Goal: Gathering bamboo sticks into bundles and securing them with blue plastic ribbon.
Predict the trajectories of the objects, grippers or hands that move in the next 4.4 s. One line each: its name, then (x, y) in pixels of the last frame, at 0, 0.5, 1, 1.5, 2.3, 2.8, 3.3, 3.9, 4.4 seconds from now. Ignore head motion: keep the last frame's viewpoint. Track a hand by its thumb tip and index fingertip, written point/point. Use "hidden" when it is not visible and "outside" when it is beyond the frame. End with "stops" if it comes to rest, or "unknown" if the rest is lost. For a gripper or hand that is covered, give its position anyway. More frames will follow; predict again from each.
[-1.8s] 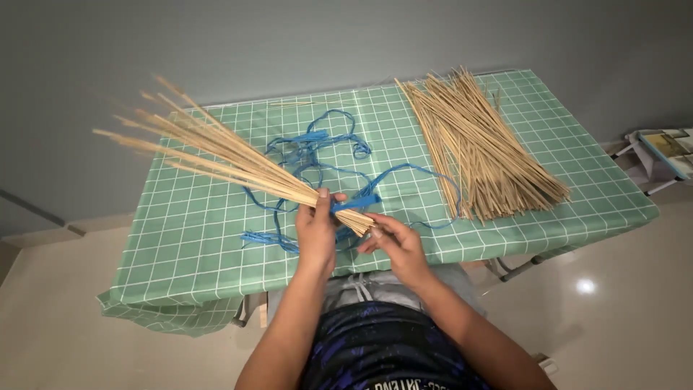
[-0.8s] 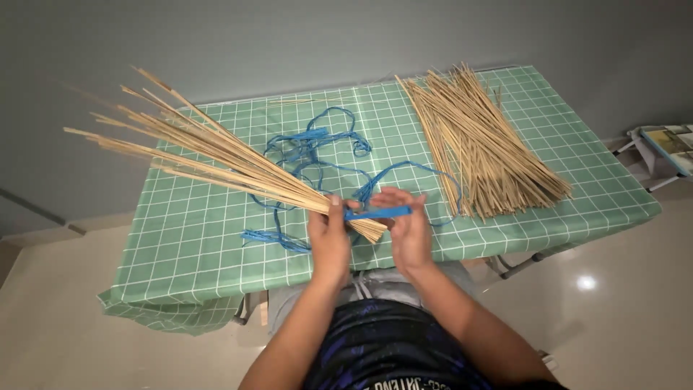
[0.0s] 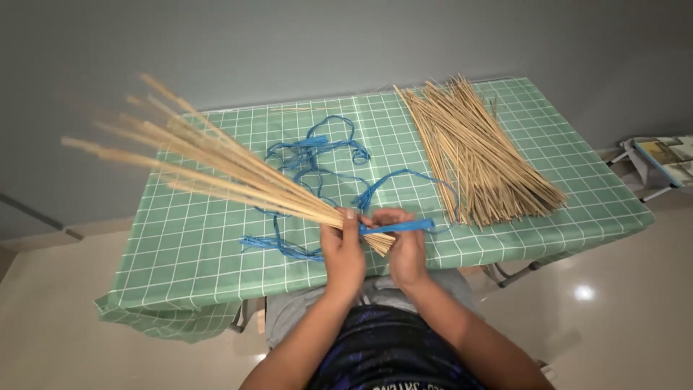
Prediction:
bamboo stick bundle tied with blue ribbon: (247, 184) (229, 185) (228, 171) (235, 161) (303, 141) (292, 197) (177, 212) (150, 207) (139, 211)
left hand: (350, 213)/(352, 217) (343, 213)/(342, 215) (323, 202)/(320, 194) (312, 190)/(319, 189) (333, 203)/(273, 168) (292, 198)/(308, 164) (176, 227)/(175, 205) (155, 206)/(146, 196) (179, 199)/(146, 179)
right hand: (413, 209)/(378, 213) (369, 239)/(365, 228) (364, 240)/(359, 229) (363, 248)/(357, 236) (399, 231)/(392, 224) (417, 229)/(409, 236) (410, 210)/(398, 197) (413, 245)/(401, 230) (403, 257)/(390, 243)

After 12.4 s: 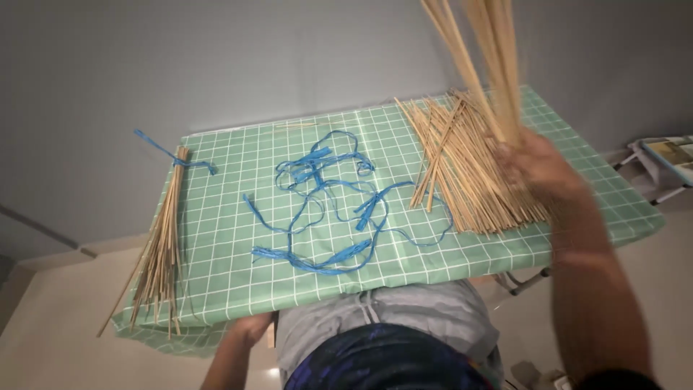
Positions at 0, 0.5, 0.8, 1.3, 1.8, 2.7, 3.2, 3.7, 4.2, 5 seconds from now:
untied bundle of bamboo sticks: (493, 65) (438, 106) (449, 109) (413, 119) (403, 120) (383, 133) (391, 138) (359, 139) (302, 131) (359, 139)
few loose bamboo sticks: hidden hidden hidden hidden hidden hidden hidden hidden (446, 145) (461, 147)
right hand: (501, 152)/(488, 132) (426, 188)/(421, 177) (407, 185)/(401, 183) (384, 203)/(374, 206) (376, 220)/(373, 219) (356, 230)/(360, 224) (358, 238)/(360, 226) (357, 249)/(355, 230) (372, 246)/(367, 223) (449, 175)/(455, 165)

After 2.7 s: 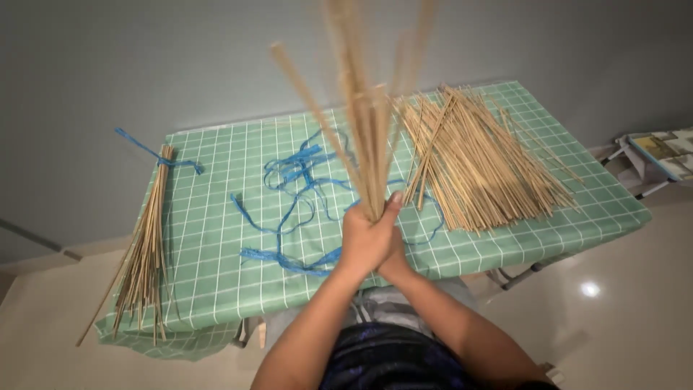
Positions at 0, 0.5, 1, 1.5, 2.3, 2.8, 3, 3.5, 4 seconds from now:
untied bundle of bamboo sticks: (368, 135) (377, 140) (345, 142) (285, 135) (343, 142) (361, 140) (368, 139) (337, 129) (312, 108)
few loose bamboo sticks: hidden hidden hidden (432, 148) (449, 147) (476, 161) (476, 137) (385, 134) hidden
left hand: (399, 195)/(393, 223) (403, 208)/(392, 224) (395, 200)/(393, 201) (342, 188)/(345, 215) (380, 207)/(373, 238) (387, 210)/(378, 239) (389, 217)/(382, 238) (393, 198)/(383, 200) (369, 172)/(384, 197)
right hand: (344, 234)/(348, 227) (346, 243)/(348, 230) (345, 253)/(343, 234) (360, 251)/(354, 227) (439, 175)/(445, 165) (494, 220)/(495, 205) (502, 216)/(507, 196) (398, 221)/(398, 208) (373, 217)/(371, 211)

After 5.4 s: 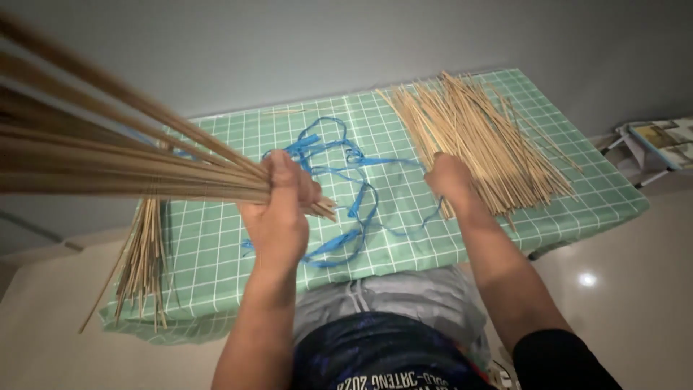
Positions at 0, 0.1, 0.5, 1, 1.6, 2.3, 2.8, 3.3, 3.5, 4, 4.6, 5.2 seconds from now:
untied bundle of bamboo sticks: (162, 163) (183, 144) (355, 121) (324, 113) (296, 102) (435, 113) (413, 112) (420, 116) (352, 116) (163, 166) (236, 151) (229, 139)
few thin bamboo sticks: (428, 146) (430, 147) (431, 138) (399, 89) hidden hidden hidden hidden hidden hidden hidden hidden
left hand: (274, 152)/(299, 193) (307, 152)/(321, 187) (380, 193)/(377, 221) (374, 179)/(368, 199) (340, 163)/(352, 193) (401, 223)/(390, 243) (394, 232)/(388, 225) (389, 222)/(390, 218) (372, 213)/(376, 209) (263, 223)/(276, 221) (302, 189)/(322, 187) (305, 185)/(317, 191)
right hand: (435, 174)/(439, 164) (438, 171)/(439, 173) (440, 168)/(442, 169) (410, 166)/(407, 164) (358, 213)/(357, 211) (363, 200)/(363, 174) (358, 203)/(359, 194) (362, 190)/(365, 185) (347, 189)/(368, 132) (321, 197)/(324, 188) (336, 196)/(325, 191) (375, 216)/(370, 196)

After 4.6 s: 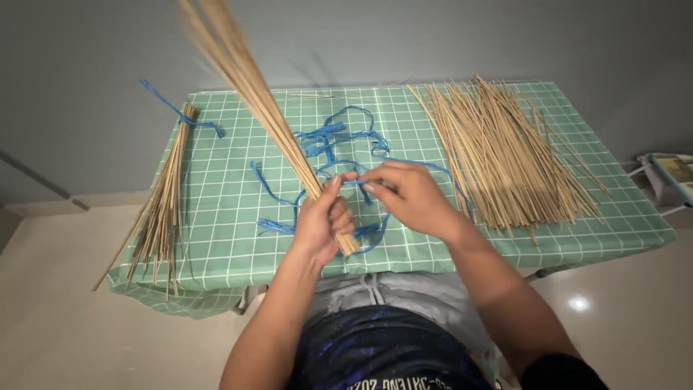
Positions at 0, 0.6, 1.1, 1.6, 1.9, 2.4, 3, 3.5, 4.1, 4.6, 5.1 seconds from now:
untied bundle of bamboo sticks: (276, 128) (273, 115) (318, 109) (226, 93) (216, 84) (298, 99) (327, 110) (250, 165) (312, 228) (344, 246) (348, 237)
long blue plastic ribbon: (448, 173) (448, 173) (449, 164) (454, 187) (445, 173) (441, 174) (451, 174) (449, 182) (456, 208) (425, 201) (434, 226)
left hand: (336, 176)/(356, 176) (341, 172)/(351, 179) (367, 191)/(380, 192) (325, 148)/(344, 176) (322, 140)/(336, 181) (376, 176)/(395, 177) (401, 194)/(387, 181) (373, 222)/(375, 209) (389, 221)/(362, 227) (423, 205)/(396, 240) (420, 189)/(414, 199)
right hand: (371, 186)/(360, 181) (406, 212)/(403, 192) (453, 140)/(441, 142) (412, 174)/(388, 182) (387, 180)/(375, 180) (371, 237)/(385, 248) (380, 226)/(387, 240) (394, 249)/(418, 260) (474, 159)/(439, 154) (425, 179)/(427, 175) (417, 195)/(453, 129)

